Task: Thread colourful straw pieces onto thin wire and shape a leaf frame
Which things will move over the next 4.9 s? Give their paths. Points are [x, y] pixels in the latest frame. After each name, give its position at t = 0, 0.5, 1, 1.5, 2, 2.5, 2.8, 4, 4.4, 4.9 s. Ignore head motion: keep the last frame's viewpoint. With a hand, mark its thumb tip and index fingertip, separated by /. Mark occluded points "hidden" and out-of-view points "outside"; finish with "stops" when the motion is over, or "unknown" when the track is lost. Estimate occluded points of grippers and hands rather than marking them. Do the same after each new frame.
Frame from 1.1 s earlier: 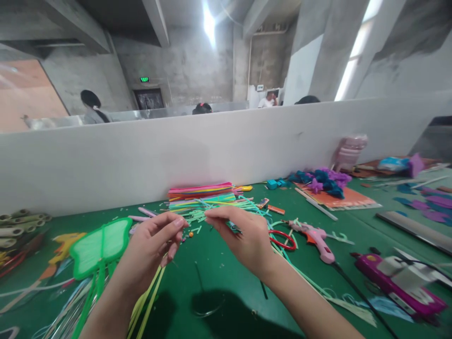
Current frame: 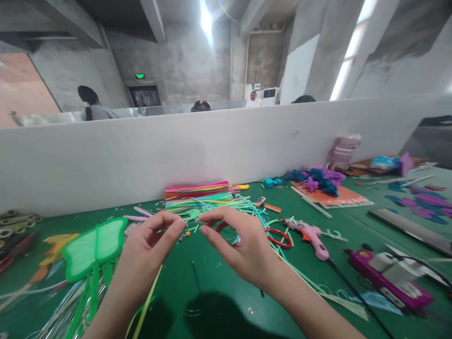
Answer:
thin silver wire: [195, 247] [198, 252] [194, 257] [192, 268] [192, 273] [193, 275] [192, 273] [194, 271] [194, 267] [196, 273]
thin silver wire: [196, 247] [199, 252] [195, 257] [194, 268] [194, 273] [194, 275] [193, 273] [195, 271] [196, 267] [196, 273]
left hand: [188, 219]/[183, 230] [193, 224]/[187, 238] [190, 223]/[186, 235] [191, 222]/[187, 235] [192, 222]/[189, 235] [195, 222]/[187, 241] [191, 221]/[182, 239] [194, 220]/[189, 237] [193, 221]/[192, 229] [196, 222]/[195, 230]
right hand: [204, 230]/[199, 224] [209, 234]/[203, 238] [204, 237]/[202, 234] [207, 229]/[204, 233] [205, 230]/[203, 230] [202, 229]/[207, 233] [200, 230]/[208, 221] [208, 227]/[203, 230] [213, 218]/[214, 223] [215, 216]/[218, 220]

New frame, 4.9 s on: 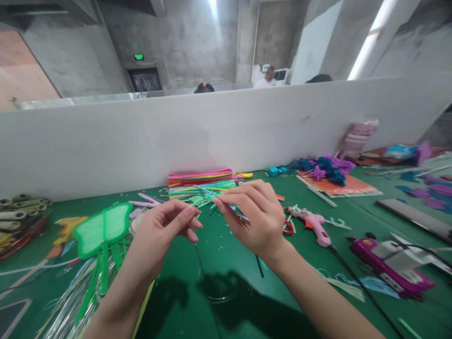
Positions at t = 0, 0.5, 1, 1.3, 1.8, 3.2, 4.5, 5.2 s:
thin silver wire: [198, 254] [200, 258] [199, 259] [196, 249] [196, 248] [175, 197] [157, 184] [162, 191]
thin silver wire: [199, 254] [200, 258] [200, 259] [197, 249] [197, 248] [176, 197] [157, 184] [163, 191]
left hand: [199, 207]/[197, 214] [197, 204]/[194, 211] [198, 204]/[196, 212] [199, 206]/[199, 212] [201, 210]/[200, 216] [186, 198]/[185, 199] [159, 190]/[164, 192] [171, 193]/[174, 194]
right hand: [219, 200]/[221, 205] [221, 196]/[224, 199] [216, 196]/[219, 193] [220, 193]/[224, 199] [219, 194]/[227, 200] [217, 198]/[220, 191] [176, 257]/[171, 252] [179, 245]/[178, 242]

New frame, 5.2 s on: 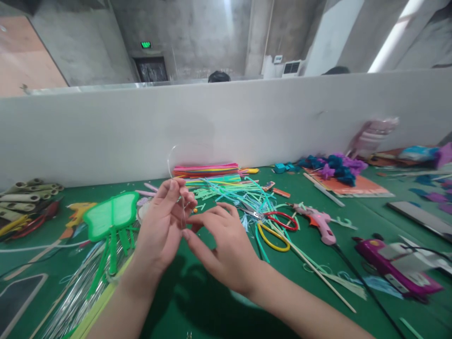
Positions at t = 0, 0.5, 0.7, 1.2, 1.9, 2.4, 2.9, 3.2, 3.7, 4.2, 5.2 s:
thin silver wire: [172, 179] [193, 168] [196, 171] [233, 164] [234, 165] [246, 165] [256, 162] [251, 162] [246, 166] [248, 168] [251, 166]
thin silver wire: [172, 179] [194, 168] [197, 171] [233, 164] [235, 165] [247, 165] [257, 162] [252, 162] [246, 166] [249, 168] [252, 166]
left hand: [180, 180]/[182, 182] [201, 189]/[202, 193] [203, 189]/[206, 194] [225, 205]/[223, 209] [222, 211]/[225, 216] [224, 211]/[226, 214] [226, 217]/[234, 205] [224, 217]/[235, 210] [227, 223]/[233, 222] [224, 222]/[234, 224] [221, 222]/[231, 221]
right hand: [186, 231]/[185, 229] [194, 218]/[197, 218] [197, 214]/[199, 216] [227, 184]/[227, 188] [230, 184]/[231, 187] [227, 183]/[230, 186] [233, 178]/[237, 183] [233, 180]/[236, 182] [230, 181]/[235, 184] [237, 180]/[241, 181] [243, 177]/[246, 177]

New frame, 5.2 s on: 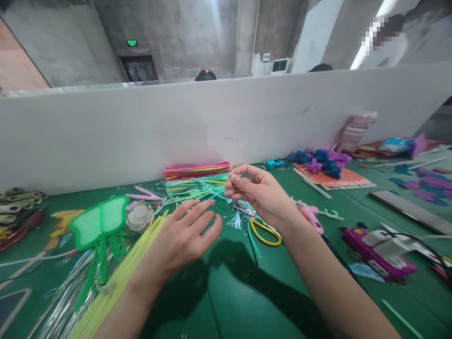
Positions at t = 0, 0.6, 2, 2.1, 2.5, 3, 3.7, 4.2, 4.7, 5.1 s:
thin silver wire: [237, 165] [228, 172] [223, 190] [218, 196] [205, 213] [195, 223] [194, 225] [194, 223] [170, 211] [163, 265]
thin silver wire: [238, 165] [229, 172] [235, 169] [228, 174] [222, 185] [225, 185] [213, 195] [214, 193] [225, 204] [227, 248]
left hand: [211, 222]/[220, 220] [222, 217]/[223, 213] [213, 215]/[212, 209] [215, 212]/[214, 210] [215, 215]/[211, 217] [208, 206]/[203, 211] [207, 204]/[203, 208] [206, 200]/[201, 206] [173, 186]/[170, 189] [179, 236]/[172, 231]
right hand: [229, 176]/[233, 176] [220, 182]/[224, 185] [234, 168]/[233, 173] [227, 174]/[226, 180] [219, 182]/[221, 188] [220, 180]/[226, 191] [208, 200]/[211, 205] [209, 199]/[212, 205] [223, 200]/[227, 207] [223, 243]/[232, 244]

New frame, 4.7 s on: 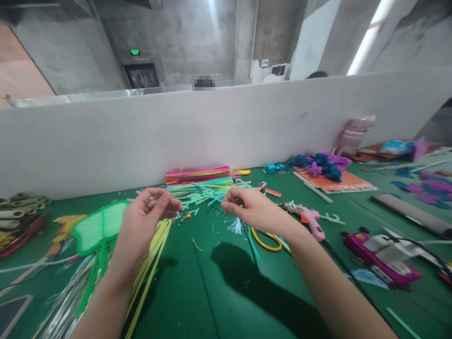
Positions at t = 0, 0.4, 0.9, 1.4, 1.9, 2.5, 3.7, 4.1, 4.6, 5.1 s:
thin silver wire: [169, 217] [163, 271] [153, 305] [154, 318] [156, 314] [166, 305] [168, 297] [169, 298] [171, 295] [175, 292]
thin silver wire: [223, 209] [227, 255] [226, 266] [229, 274] [227, 268] [229, 272] [226, 272] [226, 271] [224, 271] [228, 272]
left hand: [172, 192]/[170, 195] [178, 242]/[171, 237] [169, 266]/[167, 247] outside/[184, 267] outside/[179, 266] outside/[187, 258] outside/[180, 245] [173, 336]/[179, 246] [178, 329]/[181, 248] [185, 323]/[184, 248]
right hand: [222, 205]/[226, 212] [222, 249]/[232, 249] [222, 247]/[228, 250] [233, 323]/[207, 244] [229, 315]/[205, 239] [230, 321]/[204, 243] [236, 316]/[206, 241] [230, 313]/[205, 240] [221, 316]/[198, 240] [228, 318]/[199, 240]

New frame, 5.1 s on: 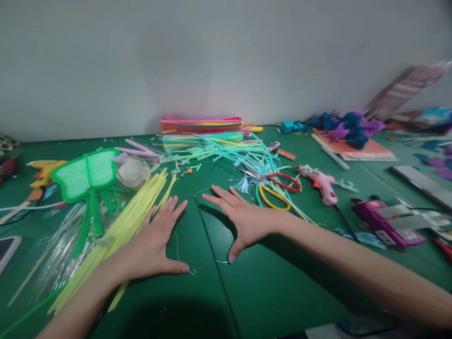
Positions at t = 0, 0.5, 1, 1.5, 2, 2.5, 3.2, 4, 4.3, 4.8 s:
left hand: [187, 266]/[186, 203] [186, 268]/[183, 201] [187, 270]/[181, 198] [188, 269]/[185, 200] [195, 271]/[189, 203] [191, 272]/[185, 201] [156, 220]/[163, 203] [173, 205]/[171, 206] [173, 205]/[172, 202] [177, 196]/[174, 201]

